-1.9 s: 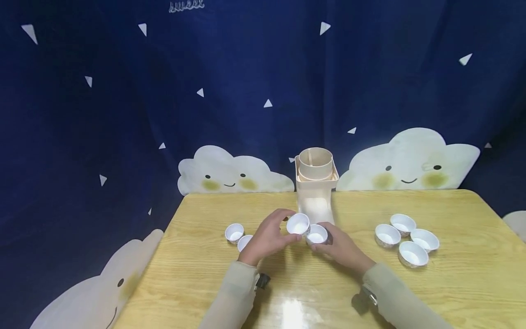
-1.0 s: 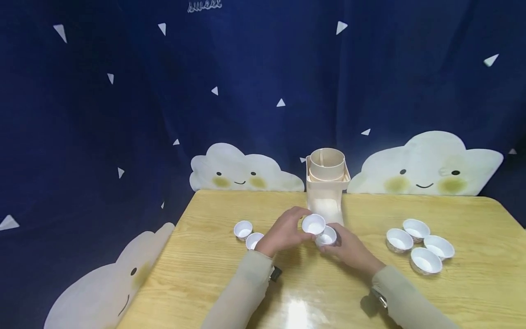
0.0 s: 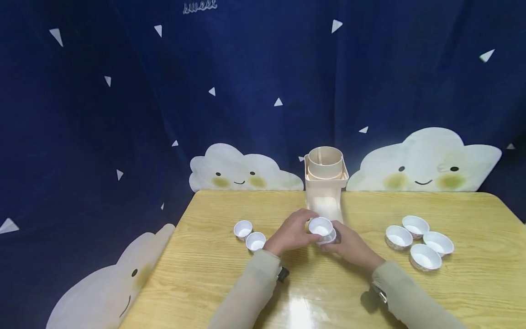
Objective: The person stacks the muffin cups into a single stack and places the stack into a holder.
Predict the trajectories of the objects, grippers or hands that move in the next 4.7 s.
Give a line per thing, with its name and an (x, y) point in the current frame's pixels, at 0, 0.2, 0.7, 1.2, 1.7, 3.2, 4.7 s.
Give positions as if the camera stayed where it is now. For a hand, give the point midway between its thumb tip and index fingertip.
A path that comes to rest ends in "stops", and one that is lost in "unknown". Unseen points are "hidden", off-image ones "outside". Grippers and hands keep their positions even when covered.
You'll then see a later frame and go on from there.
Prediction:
left hand: (323, 228) (326, 228) (326, 230) (325, 230) (319, 229) (248, 221) (247, 229)

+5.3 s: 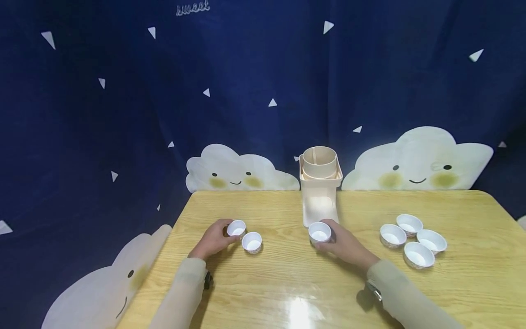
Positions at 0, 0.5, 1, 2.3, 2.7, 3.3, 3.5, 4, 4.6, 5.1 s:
white muffin cup: (236, 229) (234, 228) (231, 223) (273, 220) (289, 219) (308, 224) (314, 227) (317, 227) stops
left hand: (239, 230) (237, 230) (236, 224) (277, 221) (292, 220) (311, 224) (317, 227) (319, 228) stops

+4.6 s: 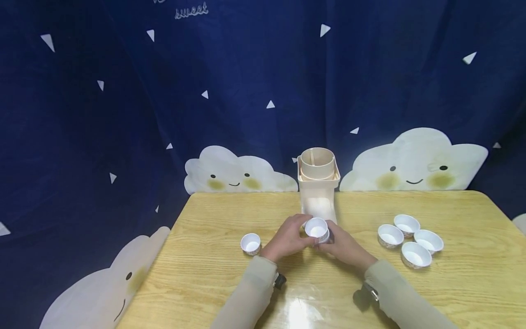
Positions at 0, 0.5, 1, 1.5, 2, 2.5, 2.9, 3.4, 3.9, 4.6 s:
left hand: (320, 230) (320, 231) (319, 231) (317, 230) (305, 231) (281, 235) (263, 236) (251, 241) stops

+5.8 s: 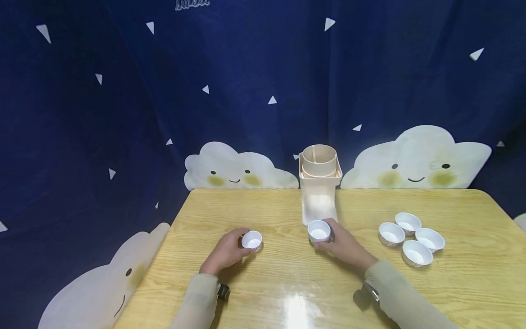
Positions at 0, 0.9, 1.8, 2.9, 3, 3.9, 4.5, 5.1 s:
white muffin cup: (251, 241) (269, 230) (292, 224) (306, 222) (308, 222) (316, 227) (317, 227) (318, 230)
left hand: (255, 241) (272, 231) (295, 225) (310, 223) (311, 223) (318, 226) stops

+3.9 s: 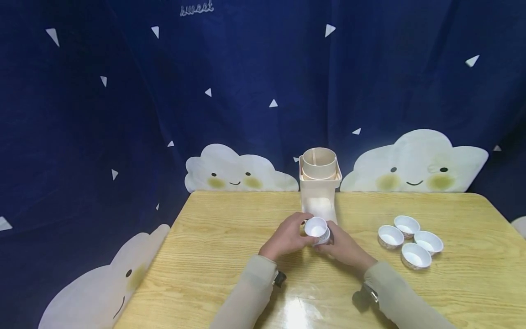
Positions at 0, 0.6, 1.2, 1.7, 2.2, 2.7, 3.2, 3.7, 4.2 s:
left hand: (318, 228) (319, 228) (316, 227) (307, 227) (301, 229) stops
right hand: (318, 237) (319, 237) (317, 237) (317, 236) (318, 236) (317, 236) (320, 235) (332, 232) (339, 229)

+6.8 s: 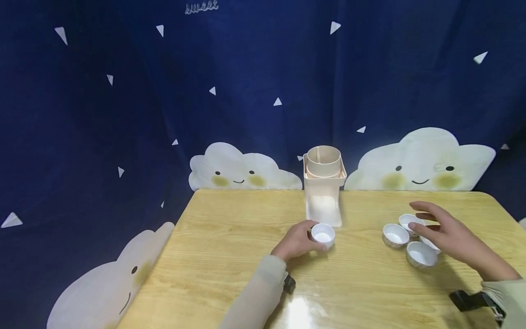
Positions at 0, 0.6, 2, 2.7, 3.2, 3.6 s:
white muffin cup: (431, 244) (431, 244) (434, 241) (449, 242) (444, 225) (407, 217)
right hand: (411, 213) (441, 216) (434, 238) (451, 238) (446, 221) (408, 215)

